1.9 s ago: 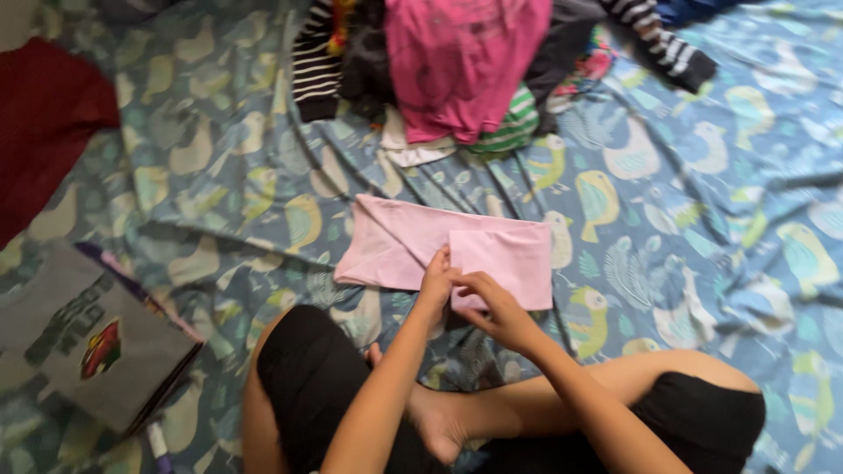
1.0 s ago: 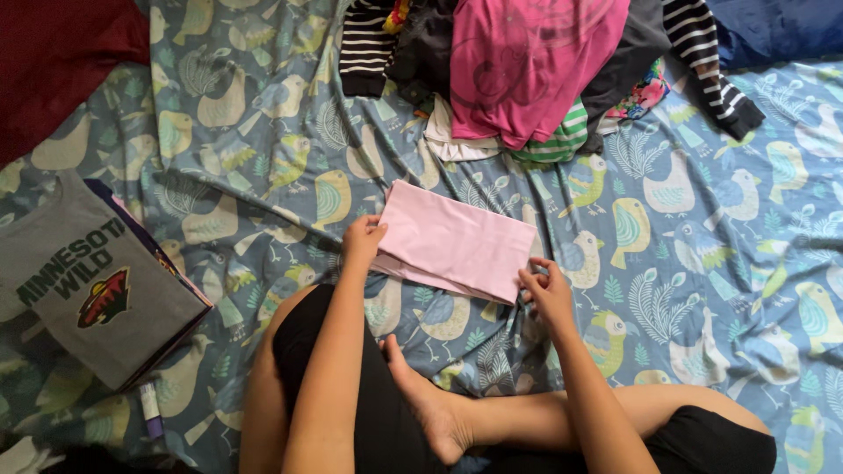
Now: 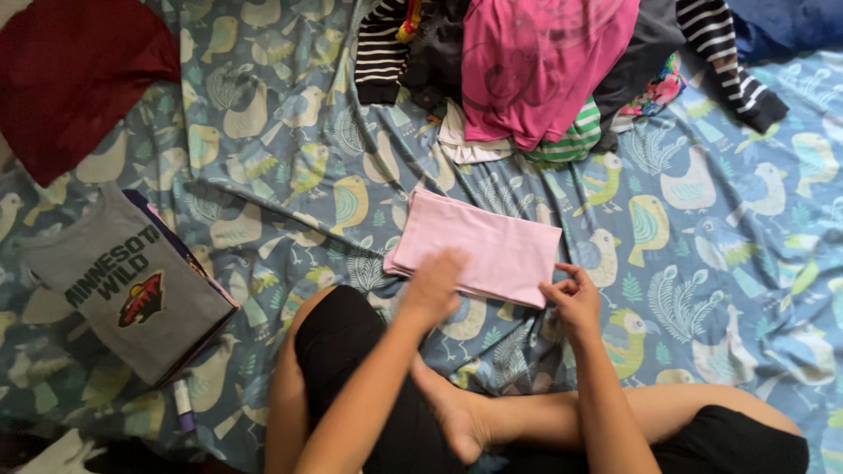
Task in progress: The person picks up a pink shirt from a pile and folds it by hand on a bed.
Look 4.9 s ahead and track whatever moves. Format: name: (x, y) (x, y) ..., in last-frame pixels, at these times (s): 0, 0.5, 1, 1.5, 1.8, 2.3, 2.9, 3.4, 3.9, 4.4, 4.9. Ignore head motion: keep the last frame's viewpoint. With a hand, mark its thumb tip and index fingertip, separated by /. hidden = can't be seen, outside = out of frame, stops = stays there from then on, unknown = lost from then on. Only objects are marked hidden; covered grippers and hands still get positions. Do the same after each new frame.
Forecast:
light pink shirt: (476, 249) (496, 265) (506, 276) (517, 291) (515, 291) (513, 289) (511, 288) (502, 291) (498, 289) (503, 288) (505, 292)
left hand: (456, 292)/(461, 253) (437, 285)/(441, 256) (439, 291)/(441, 262) (514, 293)/(512, 260) (479, 268)/(468, 234) (476, 265)/(465, 232) (472, 265)/(463, 233) (522, 312)/(512, 272) (472, 259)/(462, 227) (474, 264)/(464, 235) (473, 270)/(464, 239)
right hand: (542, 285)/(555, 267) (599, 303)/(613, 291) (578, 320)/(579, 333) (524, 291)/(537, 264) (512, 273)/(530, 242) (482, 288)/(494, 257) (516, 262)/(532, 232) (547, 281)/(574, 257) (539, 282)/(564, 258) (481, 256)/(495, 227) (478, 271)/(486, 240)

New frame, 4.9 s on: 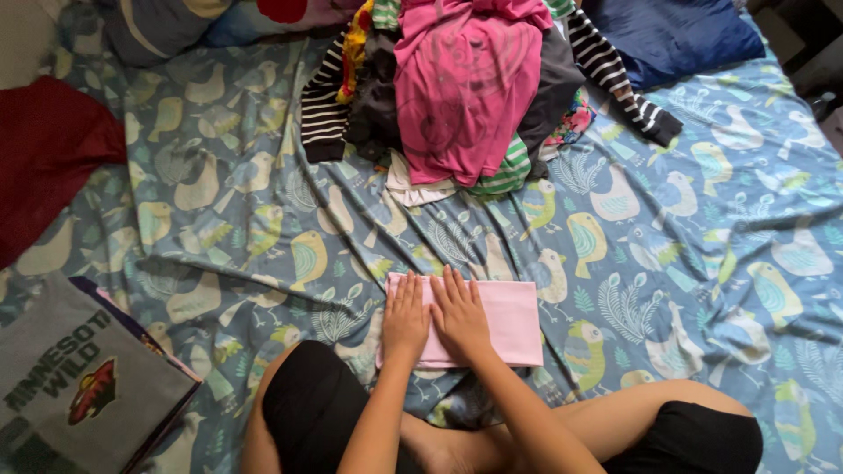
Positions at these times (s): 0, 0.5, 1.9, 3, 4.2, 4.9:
left hand: (429, 306)/(416, 277) (429, 306)/(417, 276) (418, 298)/(400, 269) (417, 298)/(404, 270) (455, 305)/(446, 270) (446, 366)/(433, 337)
right hand: (432, 306)/(435, 275) (483, 297)/(496, 267) (424, 305)/(432, 272) (425, 304)/(430, 272) (500, 306)/(520, 279) (515, 312)/(522, 307)

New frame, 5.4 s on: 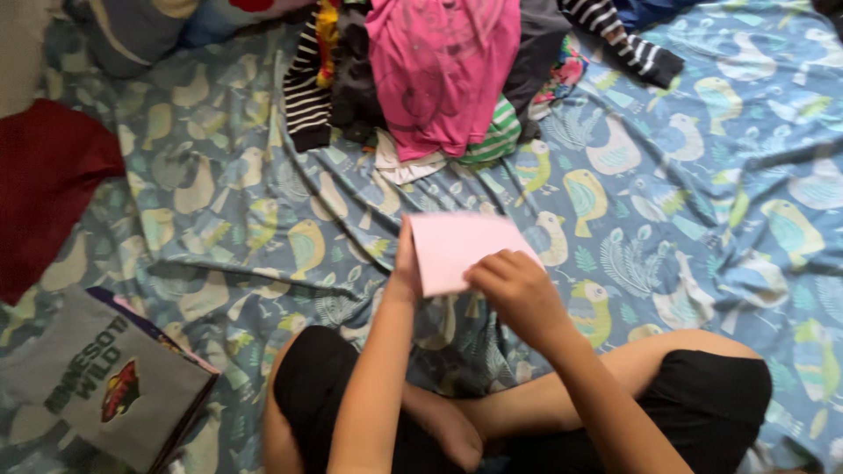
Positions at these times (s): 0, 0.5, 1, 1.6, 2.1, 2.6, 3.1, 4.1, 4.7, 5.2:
light pink shirt: (468, 253) (469, 286) (468, 288) (465, 286) (466, 290) (467, 286) (466, 286) (468, 286) (465, 289) (466, 282)
left hand: (402, 217)/(455, 220) (425, 282)/(439, 280) (427, 290)/(435, 290) (464, 301)/(450, 276) (454, 288)/(426, 262) (449, 289)/(428, 264) (449, 292)/(428, 264) (481, 316)/(467, 288) (451, 286)/(431, 256) (451, 290)/(428, 262)
right hand: (482, 288)/(473, 277) (465, 375)/(462, 364) (452, 294)/(462, 260) (479, 301)/(491, 271) (467, 312)/(477, 279) (453, 279)/(459, 247) (458, 299)/(461, 266) (482, 300)/(495, 270) (457, 308)/(465, 275) (466, 265)/(486, 235)

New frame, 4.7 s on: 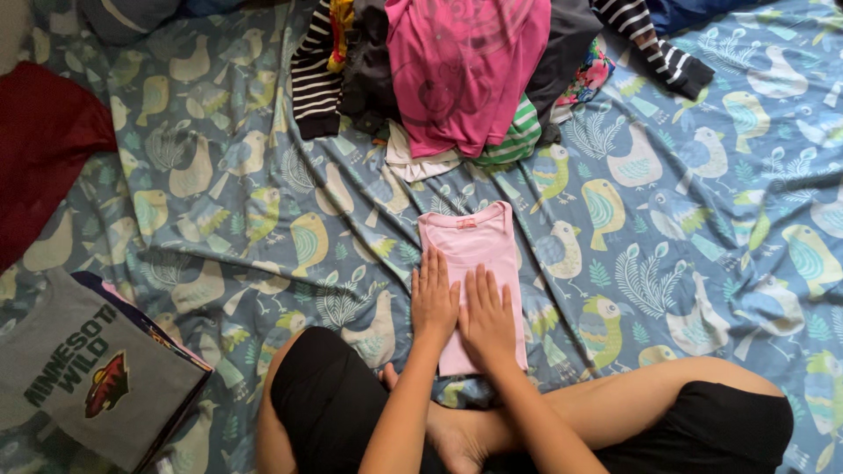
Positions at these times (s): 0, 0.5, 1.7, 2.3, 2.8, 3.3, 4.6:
light pink shirt: (472, 288) (472, 281) (480, 285) (458, 310) (270, 346) (20, 280) (136, 324)
left hand: (457, 283)/(437, 251) (456, 288)/(434, 258) (447, 301)/(447, 315) (417, 308)/(423, 302) (211, 365)/(221, 346) (8, 339)/(13, 325) (179, 403)/(178, 404)
right hand: (463, 308)/(473, 274) (474, 263)/(497, 232) (510, 308)/(514, 306) (488, 319)/(487, 295) (287, 315)/(280, 288) (88, 266)/(76, 247) (224, 335)/(236, 326)

